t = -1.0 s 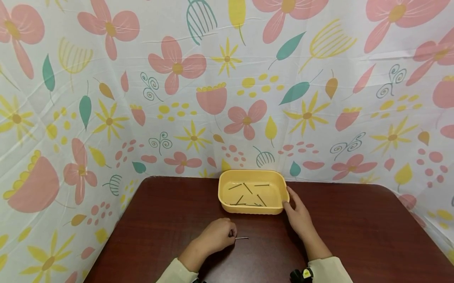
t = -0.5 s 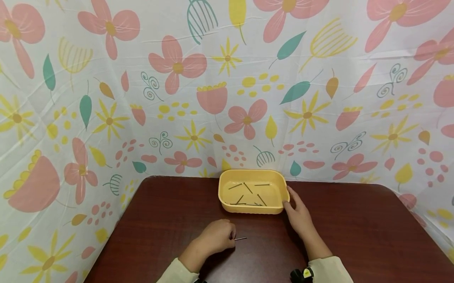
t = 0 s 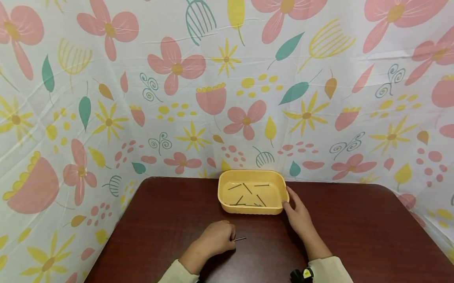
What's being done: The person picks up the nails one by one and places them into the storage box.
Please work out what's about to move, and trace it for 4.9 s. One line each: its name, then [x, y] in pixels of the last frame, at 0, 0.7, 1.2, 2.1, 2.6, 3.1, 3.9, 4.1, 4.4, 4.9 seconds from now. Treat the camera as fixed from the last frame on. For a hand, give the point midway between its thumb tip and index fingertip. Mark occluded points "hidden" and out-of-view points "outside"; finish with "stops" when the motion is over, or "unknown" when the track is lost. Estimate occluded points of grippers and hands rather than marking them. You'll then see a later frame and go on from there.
thin dark metal nail: [239, 239] [238, 239] [238, 237] [235, 219] [233, 207] [233, 197] [231, 187] [231, 187] [230, 185] [241, 199]
left hand: [238, 244] [238, 244] [237, 240] [238, 226] [239, 214] [239, 204] [239, 193] [239, 192] [238, 191] [237, 182]

